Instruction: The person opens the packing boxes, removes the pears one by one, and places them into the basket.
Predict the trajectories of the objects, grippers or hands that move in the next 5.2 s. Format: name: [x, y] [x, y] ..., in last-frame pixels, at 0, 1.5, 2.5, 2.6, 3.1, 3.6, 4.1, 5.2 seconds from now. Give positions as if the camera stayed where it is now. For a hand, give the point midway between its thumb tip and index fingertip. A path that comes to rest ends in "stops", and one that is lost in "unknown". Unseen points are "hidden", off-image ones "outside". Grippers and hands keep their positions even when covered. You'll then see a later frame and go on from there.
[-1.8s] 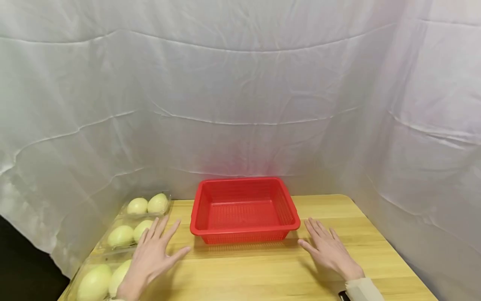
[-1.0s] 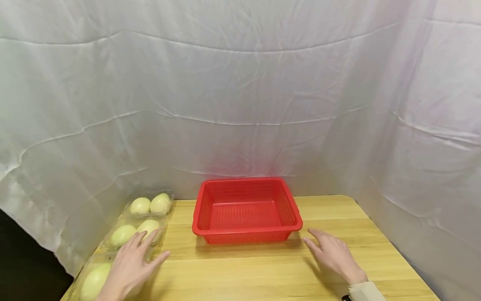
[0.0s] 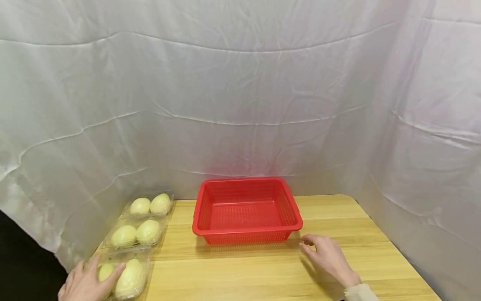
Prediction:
clear plastic clamshell box: hidden [188, 272] [226, 274] [228, 273] [242, 272] [251, 270] [254, 271] [260, 276]
yellow pear: hidden [177, 270] [213, 278] [216, 278] [227, 274] [240, 266] [243, 266] [254, 267]
yellow pear: hidden [197, 275] [237, 271] [240, 270] [253, 276] [264, 277] [264, 279] [264, 290]
right hand: [301, 242] [271, 265] [250, 271] [253, 271] [258, 276] [264, 275] [262, 270] [255, 277]

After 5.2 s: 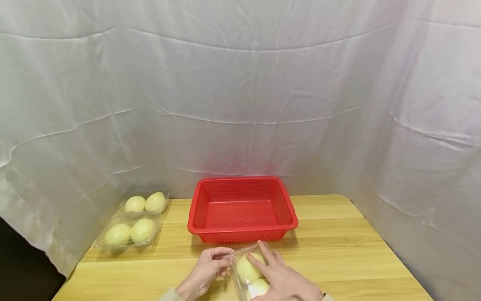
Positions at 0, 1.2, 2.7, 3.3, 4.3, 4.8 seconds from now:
yellow pear: [259, 289] [257, 289] [254, 294] [251, 290] stops
left hand: [236, 257] [236, 256] [238, 252] [240, 267] [239, 288] [236, 287]
right hand: [250, 276] [249, 276] [241, 292] [239, 283] [237, 285] [237, 294]

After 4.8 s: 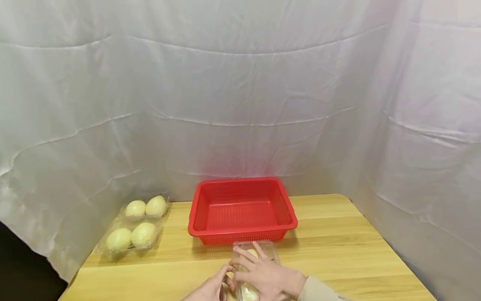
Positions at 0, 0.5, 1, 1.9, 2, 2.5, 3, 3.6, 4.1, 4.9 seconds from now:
clear plastic clamshell box: [255, 273] [262, 270] [260, 272] [261, 276] [262, 276] [268, 275] stops
yellow pear: [252, 258] [260, 258] [261, 259] [244, 268] stops
left hand: [238, 288] [242, 294] outside [240, 299] [240, 299] [235, 295] [230, 299] [228, 285] [226, 282] [227, 266]
right hand: [239, 295] [243, 289] [242, 286] [276, 249] [280, 248] [299, 242] [306, 240] [304, 248] [299, 250] [294, 229]

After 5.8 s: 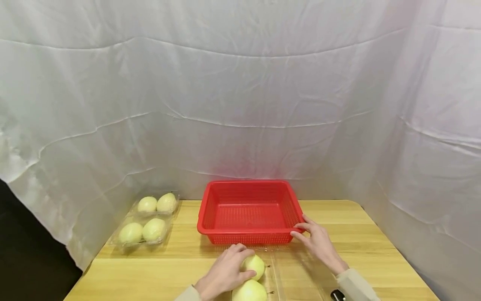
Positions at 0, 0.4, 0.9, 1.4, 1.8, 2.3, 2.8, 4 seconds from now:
yellow pear: [253, 268] [253, 267] [254, 269] [256, 268] [257, 265] [254, 256] [248, 243] [226, 215]
left hand: [257, 263] [259, 264] [260, 267] [262, 270] [260, 269] [259, 260] [255, 242] [233, 211]

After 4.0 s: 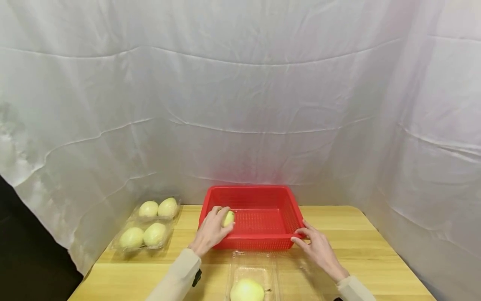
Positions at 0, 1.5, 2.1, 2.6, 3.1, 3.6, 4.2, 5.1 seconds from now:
yellow pear: [227, 219] [229, 228] [228, 230] stops
left hand: [234, 216] [236, 228] [236, 225] [234, 223] [218, 221] [212, 222] [205, 223] [204, 223]
right hand: [295, 238] [294, 238] [295, 237] [295, 237] [292, 235] [267, 265] [246, 293] outside

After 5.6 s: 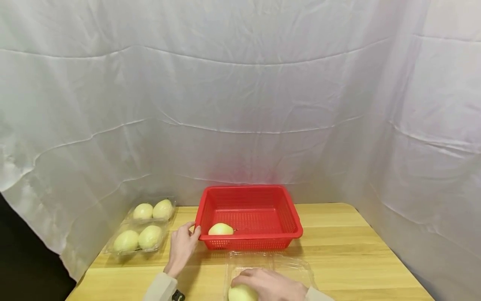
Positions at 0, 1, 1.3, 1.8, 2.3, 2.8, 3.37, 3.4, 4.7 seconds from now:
yellow pear: [243, 293] [257, 259] [255, 237] [249, 215] [249, 220] [249, 224] [249, 228] stops
right hand: [237, 299] [254, 261] [252, 238] [247, 214] [247, 219] [247, 223] [246, 226] [246, 227] [252, 222]

